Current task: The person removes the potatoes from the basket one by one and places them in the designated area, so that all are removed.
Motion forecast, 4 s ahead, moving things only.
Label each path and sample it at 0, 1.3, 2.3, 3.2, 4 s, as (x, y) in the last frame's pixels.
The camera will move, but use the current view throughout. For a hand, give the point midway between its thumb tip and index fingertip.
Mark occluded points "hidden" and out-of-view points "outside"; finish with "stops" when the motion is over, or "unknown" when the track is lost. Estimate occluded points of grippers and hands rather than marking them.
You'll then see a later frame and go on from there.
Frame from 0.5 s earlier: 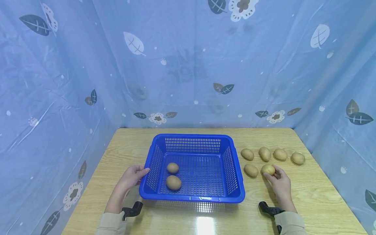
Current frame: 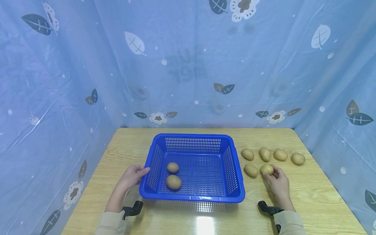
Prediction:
right hand: (271, 169) (279, 172) (279, 158) (258, 143) (222, 133)

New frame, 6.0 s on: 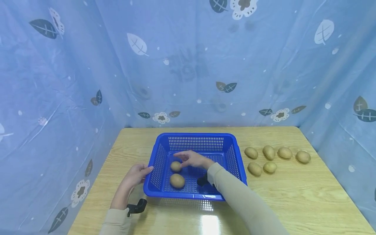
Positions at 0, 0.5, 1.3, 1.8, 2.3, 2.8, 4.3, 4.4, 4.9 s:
small brown potato: (176, 166) (176, 166) (176, 166) (179, 164) (180, 155) (186, 145) (246, 135) (250, 136) (260, 147)
right hand: (177, 162) (174, 166) (174, 168) (177, 165) (178, 156) (184, 145) (248, 134) (252, 135) (263, 146)

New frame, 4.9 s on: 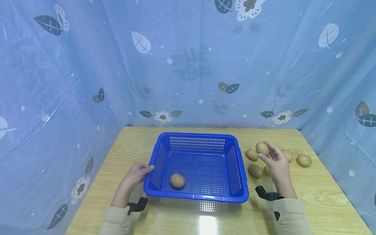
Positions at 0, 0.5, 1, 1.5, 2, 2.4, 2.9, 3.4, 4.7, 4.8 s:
small brown potato: (262, 149) (283, 160) (287, 168) stops
right hand: (265, 148) (286, 158) (291, 166) (290, 167) (292, 167) (297, 168) (299, 161) (284, 148) (238, 136) (233, 136)

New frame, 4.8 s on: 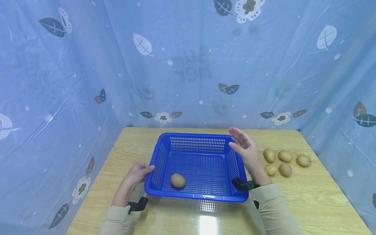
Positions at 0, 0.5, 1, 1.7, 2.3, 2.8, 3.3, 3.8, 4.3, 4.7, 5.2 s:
large brown potato: (177, 181) (177, 181) (177, 181) (177, 181) (177, 181) (178, 181) (178, 181) (178, 180) (180, 178) (181, 171) (184, 158)
right hand: (233, 136) (215, 134) (201, 133) (186, 153) (179, 172) (176, 178) (177, 182) (177, 182) (179, 180) (181, 173) (183, 159)

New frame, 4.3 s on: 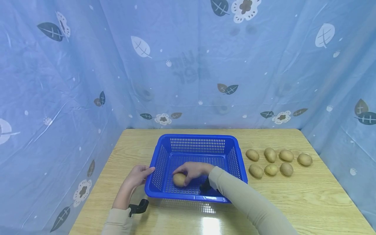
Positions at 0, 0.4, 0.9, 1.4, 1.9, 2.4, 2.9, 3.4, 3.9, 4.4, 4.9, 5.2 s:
large brown potato: (180, 180) (181, 173) (184, 159) (187, 148) (193, 142) (204, 135) (226, 136) (257, 140) (281, 152) (303, 163) (307, 172) (306, 172)
right hand: (179, 181) (181, 174) (183, 160) (187, 149) (192, 141) (205, 135) (228, 135) (260, 139) (285, 151) (308, 162) (312, 170) (311, 170)

